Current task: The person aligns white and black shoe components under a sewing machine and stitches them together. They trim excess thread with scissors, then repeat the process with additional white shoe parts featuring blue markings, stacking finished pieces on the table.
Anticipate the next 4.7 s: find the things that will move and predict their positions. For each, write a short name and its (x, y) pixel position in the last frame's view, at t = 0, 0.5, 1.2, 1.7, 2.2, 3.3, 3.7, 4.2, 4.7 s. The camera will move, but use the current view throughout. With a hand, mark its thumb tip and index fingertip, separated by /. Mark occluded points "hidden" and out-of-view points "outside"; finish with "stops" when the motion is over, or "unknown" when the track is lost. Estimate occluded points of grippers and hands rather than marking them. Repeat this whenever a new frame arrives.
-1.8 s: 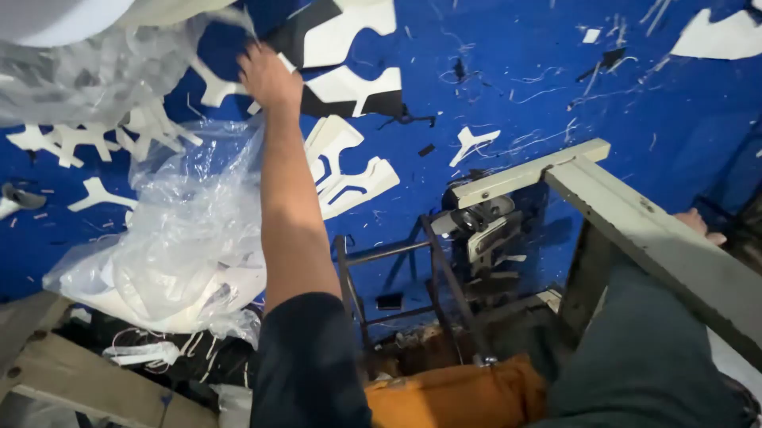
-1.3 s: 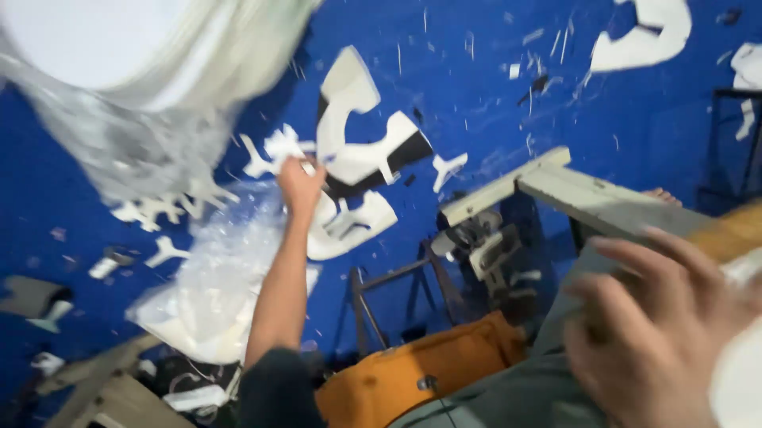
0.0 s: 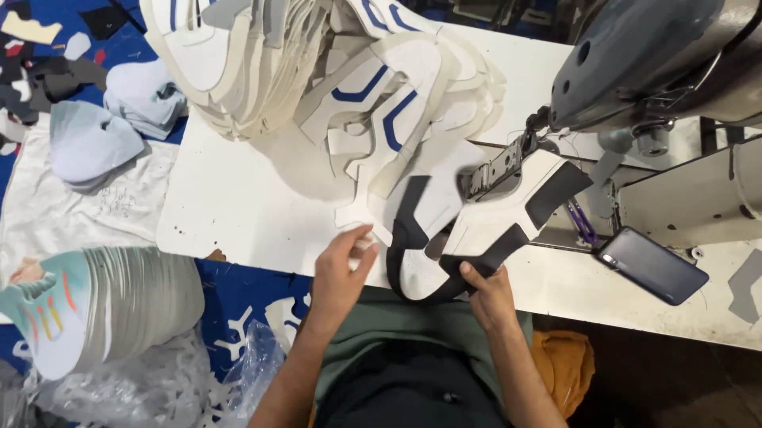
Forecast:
white Y-shaped overlay piece: (361, 212) (345, 202) (336, 204) (351, 219) (433, 221) (437, 227) (432, 225) stops
black and white shoe upper: (464, 232) (444, 237) (450, 234) (453, 238) (458, 245) (453, 246) stops
left hand: (379, 248)/(367, 222) (407, 262)/(405, 235) (333, 216)/(316, 205) (348, 228)/(345, 221) (418, 227)/(415, 221) (419, 242)/(413, 234) (409, 239)/(409, 233) (406, 240)/(404, 234) (406, 241)/(403, 240)
right hand: (461, 264)/(464, 244) (470, 283)/(483, 259) (446, 268)/(451, 244) (458, 266)/(456, 245) (466, 267)/(460, 249) (466, 258)/(453, 257) (461, 260)/(450, 264) (458, 261)/(453, 271) (457, 261)/(456, 278)

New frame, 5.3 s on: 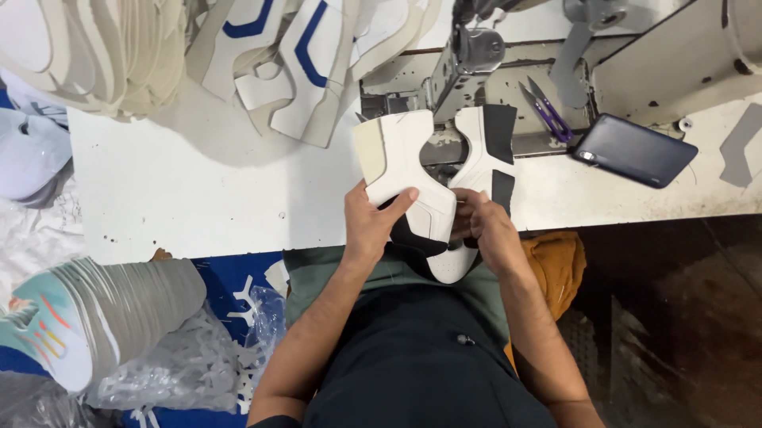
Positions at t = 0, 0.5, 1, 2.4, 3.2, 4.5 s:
white Y-shaped overlay piece: (405, 174) (408, 174) (412, 176) (413, 183) (418, 181) (455, 163)
black and white shoe upper: (439, 193) (442, 193) (444, 192) (447, 195) (448, 195) (468, 187)
left hand: (416, 192)/(408, 177) (417, 192)/(410, 177) (400, 179)/(399, 165) (353, 154)/(354, 139) (401, 173)/(404, 162) (450, 115)/(447, 114)
right hand: (474, 194)/(451, 200) (450, 208)/(441, 206) (451, 209)/(447, 205) (450, 217)/(447, 211) (454, 213)/(451, 206) (484, 211)/(483, 202)

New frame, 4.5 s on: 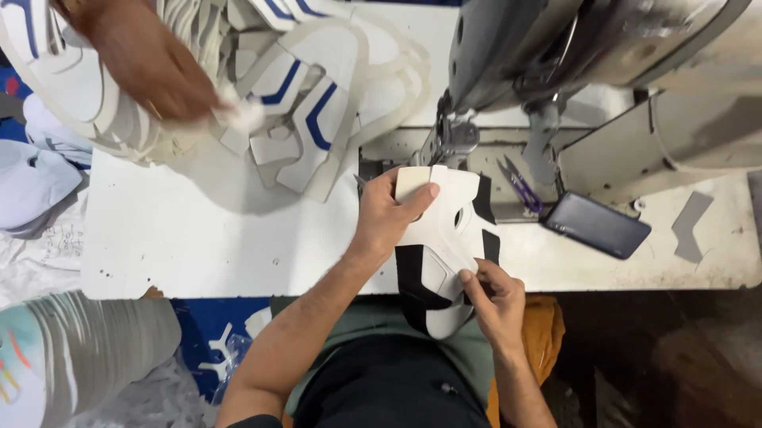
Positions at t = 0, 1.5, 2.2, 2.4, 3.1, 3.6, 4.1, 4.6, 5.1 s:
white Y-shaped overlay piece: (437, 228) (442, 198) (441, 200) (442, 196) (447, 186) (439, 178) stops
black and white shoe upper: (448, 250) (449, 230) (447, 233) (449, 230) (454, 224) stops
left hand: (432, 189)/(430, 187) (429, 184)/(425, 164) (426, 187)/(427, 164) (428, 180)/(427, 159) (438, 174)/(429, 155) (446, 189)/(424, 156) (455, 198)/(427, 152) (454, 196)/(426, 152) (439, 186)/(427, 160)
right hand: (462, 272)/(462, 264) (502, 182)/(501, 167) (482, 123)/(473, 111) (479, 119)/(475, 111) (476, 225)/(468, 221) (480, 221)/(467, 215) (471, 226)/(465, 217) (473, 219)/(465, 216) (475, 220)/(468, 220)

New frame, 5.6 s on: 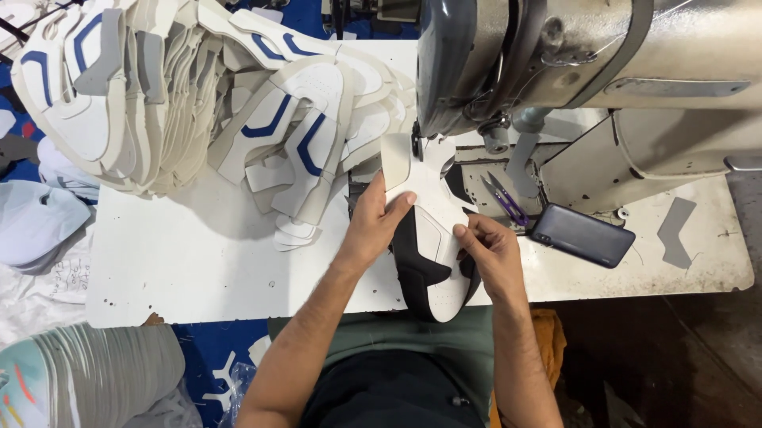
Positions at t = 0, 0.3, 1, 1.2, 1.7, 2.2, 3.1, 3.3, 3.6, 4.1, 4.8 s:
left hand: (413, 193)/(410, 170) (404, 187)/(411, 176) (416, 208)/(407, 189) (419, 206)/(406, 190) (404, 211)/(392, 186) (421, 193)/(409, 156) (375, 116)/(400, 124) (372, 104)/(404, 116) (364, 138)/(384, 137) (415, 188)/(415, 166) (406, 197)/(376, 153)
right hand: (458, 228)/(452, 229) (458, 227)/(454, 234) (458, 223)/(455, 236) (457, 223)/(456, 239) (458, 225)/(454, 235) (456, 225)/(452, 229) (450, 230)/(444, 232) (445, 230)/(439, 230) (449, 228)/(443, 228) (455, 227)/(450, 226) (448, 187)/(437, 191)

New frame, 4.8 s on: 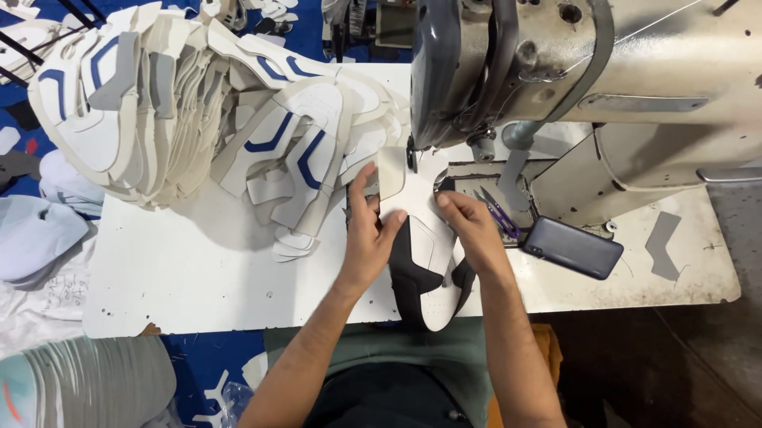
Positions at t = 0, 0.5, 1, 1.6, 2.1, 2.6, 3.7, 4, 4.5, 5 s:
left hand: (401, 210)/(372, 170) (412, 208)/(410, 174) (406, 187)/(416, 180) (408, 189)/(419, 183) (404, 189)/(415, 183) (406, 190)/(414, 184) (419, 217)/(424, 208) (416, 220)/(443, 206) (421, 226)/(444, 209) (421, 228)/(441, 208)
right hand: (441, 201)/(431, 206) (460, 169)/(459, 166) (429, 157)/(429, 150) (432, 153)/(435, 149) (435, 153)/(440, 149) (437, 150)/(443, 148) (466, 224)/(446, 221) (452, 231)/(443, 223) (470, 227)/(449, 220) (455, 225)/(442, 224)

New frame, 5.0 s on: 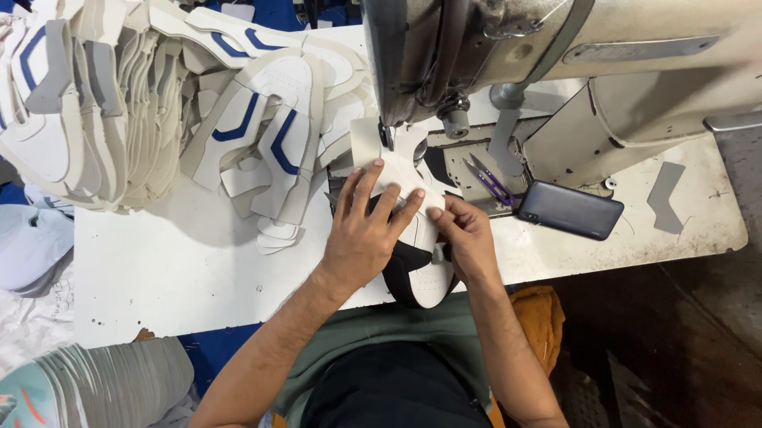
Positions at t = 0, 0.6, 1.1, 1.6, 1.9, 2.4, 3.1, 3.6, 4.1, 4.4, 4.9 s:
white Y-shaped overlay piece: (401, 175) (395, 175) (387, 172) (389, 171) (398, 159) (390, 142) (373, 122) (361, 120) (346, 129) (345, 127) (339, 129)
black and white shoe upper: (416, 218) (406, 216) (401, 217) (404, 218) (391, 214) (364, 202) (358, 189) (398, 183) (408, 181) stops
left hand: (400, 215)/(420, 192) (367, 180)/(363, 159) (372, 181)/(364, 159) (374, 163)/(374, 153) (382, 141)/(376, 132) (382, 128)/(388, 111) (382, 100)/(384, 88) (347, 115)/(341, 103) (327, 131)/(317, 118) (327, 132)/(316, 118) (307, 142)/(270, 119)
right hand: (440, 207)/(427, 206) (431, 210)/(426, 211) (426, 212)/(429, 223) (428, 202)/(432, 214) (420, 201)/(421, 209) (397, 189)/(401, 210) (391, 155)/(379, 186) (476, 152)/(465, 152) (680, 161)/(747, 128) (674, 162)/(735, 123) (658, 164)/(712, 120)

